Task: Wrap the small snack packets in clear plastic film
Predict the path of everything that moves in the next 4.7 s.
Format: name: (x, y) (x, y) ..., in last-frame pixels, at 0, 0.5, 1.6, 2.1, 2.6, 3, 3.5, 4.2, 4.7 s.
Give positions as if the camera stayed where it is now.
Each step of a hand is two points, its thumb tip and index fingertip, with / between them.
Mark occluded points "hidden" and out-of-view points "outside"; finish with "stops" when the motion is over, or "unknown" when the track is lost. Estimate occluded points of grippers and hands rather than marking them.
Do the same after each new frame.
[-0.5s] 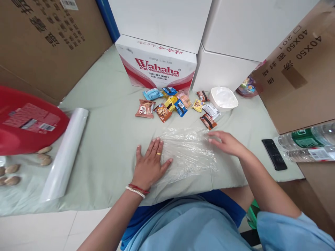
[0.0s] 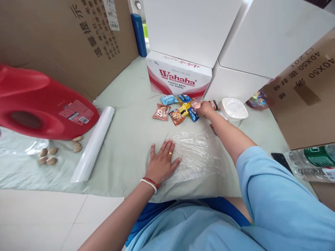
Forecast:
pink snack packet: (196, 105) (200, 143) (192, 155) (194, 157) (199, 146) (189, 156) (193, 157) (193, 157) hidden
pink snack packet: hidden (199, 105) (199, 105) (199, 105) (199, 105) (199, 105) (199, 105) (209, 102) (189, 156)
left hand: (179, 157)/(176, 142) (179, 157)/(175, 141) (182, 167)/(176, 143) (180, 173)/(177, 145) (180, 173)/(177, 144) (180, 168)/(176, 144) (172, 165)/(170, 147) (173, 166)/(170, 147) (175, 169)/(169, 146)
right hand: (195, 108)/(200, 107) (199, 141)/(200, 146) (240, 181)/(230, 176) (198, 161)/(194, 150) (203, 151)/(200, 152) (192, 161)/(189, 157) (209, 120)/(204, 120) (205, 107)/(210, 106) (191, 162)/(188, 148)

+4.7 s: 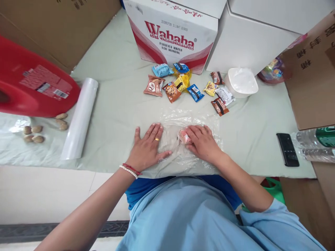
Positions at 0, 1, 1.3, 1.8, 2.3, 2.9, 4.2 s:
clear plastic film sheet: (188, 144) (188, 144) (188, 144) (189, 144) (188, 131) (189, 127) (185, 137)
pink snack packet: (185, 136) (188, 139) (189, 138) (190, 139) (190, 139) (195, 138) (184, 136)
left hand: (171, 150)/(163, 126) (171, 153)/(163, 127) (165, 154)/(160, 129) (160, 171)/(164, 167) (162, 134)/(160, 136) (187, 139)/(194, 135) (158, 120)/(153, 119)
right hand: (188, 143)/(184, 128) (189, 143)/(186, 132) (198, 144)/(196, 132) (215, 167)/(211, 166) (216, 132)/(213, 133) (194, 117)/(193, 105) (187, 151)/(182, 139)

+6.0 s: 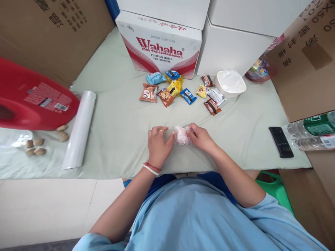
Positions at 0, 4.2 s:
left hand: (173, 133)/(171, 130) (167, 143)/(165, 140)
right hand: (188, 132)/(189, 134) (230, 103)/(230, 105)

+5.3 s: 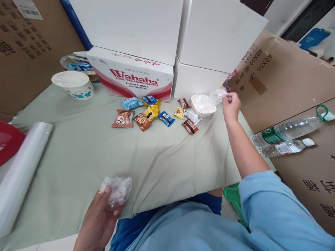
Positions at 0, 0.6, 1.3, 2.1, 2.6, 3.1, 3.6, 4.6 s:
clear plastic film sheet: (117, 191) (141, 176) (161, 173) (161, 169) (162, 169) (166, 173) (164, 161) (159, 164)
small crumpled plastic film: (218, 96) (203, 104) stops
left hand: (114, 184)/(114, 186) (136, 171)/(138, 173) (158, 174)/(158, 179) (154, 170)/(150, 172) (143, 165)/(145, 159) (155, 168)/(154, 172) (153, 158)/(153, 165) (138, 170)/(133, 172)
right hand: (222, 98)/(221, 98) (181, 146)/(178, 147) (166, 178)/(167, 176) (169, 170)/(171, 170) (185, 165)/(179, 168) (185, 165)/(180, 170) (159, 183)/(159, 172) (196, 158)/(196, 156)

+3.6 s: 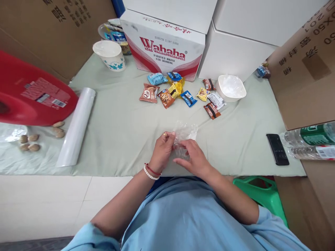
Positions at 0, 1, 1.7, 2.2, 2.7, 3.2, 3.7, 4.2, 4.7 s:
clear plastic film sheet: (185, 137) (178, 139) (184, 136) (191, 135) (191, 134) (190, 137) (186, 144) stops
left hand: (176, 131)/(174, 139) (161, 140)/(156, 141) (153, 138)/(149, 142) (184, 141)/(185, 142) (173, 147)/(169, 142) (182, 141)/(181, 132) (174, 134)/(169, 120) (146, 124)/(144, 119) (117, 60)/(107, 53)
right hand: (178, 155)/(178, 146) (214, 142)/(215, 140) (199, 125)/(201, 128) (200, 134)/(201, 138) (224, 126)/(229, 121) (179, 159)/(175, 149) (215, 162)/(218, 148) (169, 149)/(167, 135) (171, 150)/(169, 139)

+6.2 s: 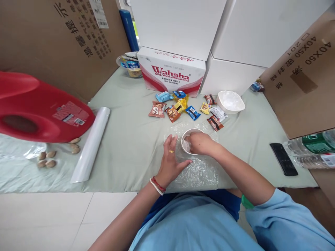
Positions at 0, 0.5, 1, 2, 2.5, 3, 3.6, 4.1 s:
white paper bowl with blue pattern: (192, 142) (190, 145) (191, 141) (243, 152) hidden hidden hidden hidden
crumpled plastic film wad: (188, 144) (213, 119) (227, 101) (231, 100) stops
left hand: (191, 159)/(177, 136) (186, 156)/(184, 145) (185, 154)/(184, 147) (192, 163)/(196, 147) unknown
right hand: (190, 149)/(186, 142) (215, 124)/(213, 112) (224, 105)/(229, 99) (250, 168)/(243, 167) unknown

